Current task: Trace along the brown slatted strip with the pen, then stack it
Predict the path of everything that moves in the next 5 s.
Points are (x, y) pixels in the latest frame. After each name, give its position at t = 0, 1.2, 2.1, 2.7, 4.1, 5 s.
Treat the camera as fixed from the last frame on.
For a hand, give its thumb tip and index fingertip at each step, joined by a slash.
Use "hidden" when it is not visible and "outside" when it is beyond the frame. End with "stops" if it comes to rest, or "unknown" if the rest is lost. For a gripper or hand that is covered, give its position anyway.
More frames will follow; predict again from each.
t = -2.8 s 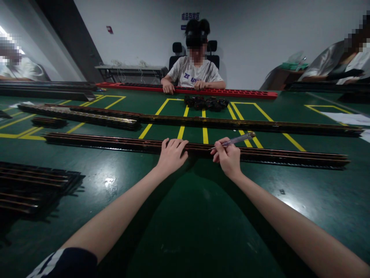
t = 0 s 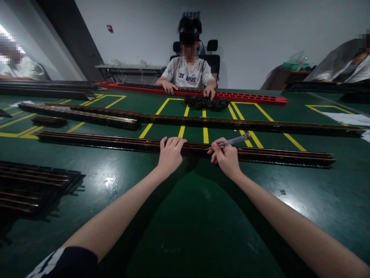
long brown slatted strip: (175, 148) (174, 147) (174, 147) (174, 147) (161, 146) (161, 147)
translucent pen: (229, 142) (232, 141) (236, 141) (236, 140) (229, 142) (229, 142)
left hand: (177, 148)/(187, 143) (186, 150)/(189, 143) (186, 150)/(189, 142) (187, 150)/(189, 143) (176, 148)/(185, 142) (186, 149)/(187, 142)
right hand: (211, 142)/(212, 149) (215, 142)/(216, 148) (218, 141)/(218, 147) (219, 140)/(219, 147) (212, 142)/(212, 149) (212, 142)/(213, 149)

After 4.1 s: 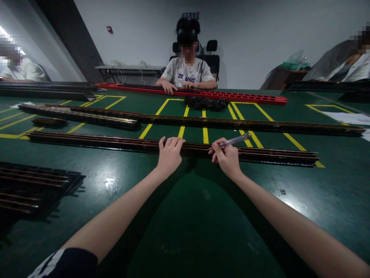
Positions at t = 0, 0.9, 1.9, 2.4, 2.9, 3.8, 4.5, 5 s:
long brown slatted strip: (161, 147) (161, 147) (161, 147) (157, 147) (152, 147) stops
left hand: (176, 149)/(186, 143) (186, 150)/(187, 142) (185, 149)/(188, 142) (181, 150)/(188, 142) (178, 148)/(188, 143) (187, 150)/(188, 142) stops

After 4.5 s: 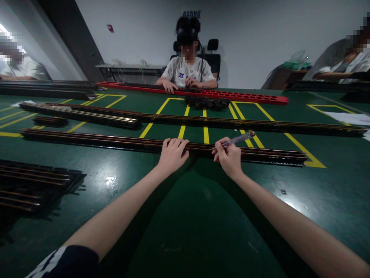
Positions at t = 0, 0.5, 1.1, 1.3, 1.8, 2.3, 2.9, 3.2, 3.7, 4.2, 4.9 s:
long brown slatted strip: (153, 146) (150, 145) (149, 145) (149, 145) (149, 146) (147, 145) (142, 145) stops
left hand: (188, 150)/(188, 142) (186, 149)/(188, 143) (184, 148)/(188, 142) (184, 148)/(188, 142) (184, 148)/(188, 142) (182, 149)/(188, 141) (178, 149)/(189, 142) (182, 149)/(189, 142) (188, 150)/(189, 141) stops

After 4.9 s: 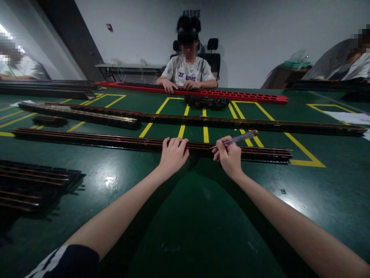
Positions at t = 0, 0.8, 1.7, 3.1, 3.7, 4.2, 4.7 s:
long brown slatted strip: (141, 144) (133, 143) (129, 143) (129, 143) (129, 143) (124, 142) (119, 142)
left hand: (187, 148)/(188, 141) (180, 148)/(186, 141) (181, 148)/(187, 140) (186, 149)/(188, 142) (186, 149)/(188, 142) (181, 148)/(188, 141) (178, 147)/(186, 141)

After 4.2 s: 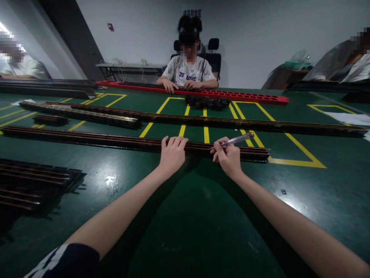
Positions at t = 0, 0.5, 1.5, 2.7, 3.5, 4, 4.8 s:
long brown slatted strip: (124, 142) (120, 142) (120, 142) (114, 141) (109, 141) stops
left hand: (181, 148)/(188, 141) (178, 147)/(186, 141) (188, 150)/(189, 141) (182, 147)/(187, 141) (176, 147)/(185, 140) (174, 146)/(182, 140) (187, 151)/(189, 142)

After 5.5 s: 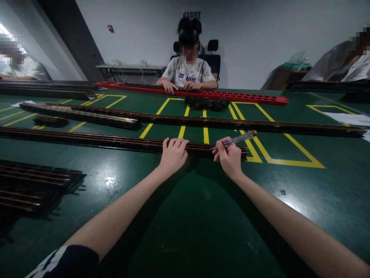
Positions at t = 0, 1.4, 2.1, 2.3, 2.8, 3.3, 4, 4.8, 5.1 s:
long brown slatted strip: (106, 141) (99, 141) (99, 140) (98, 140) (97, 140) (91, 140) stops
left hand: (185, 149)/(189, 143) (188, 150)/(189, 141) (187, 149)/(188, 142) (185, 148)/(187, 142) (183, 148)/(186, 141) (176, 147)/(184, 138) (186, 150)/(189, 141) stops

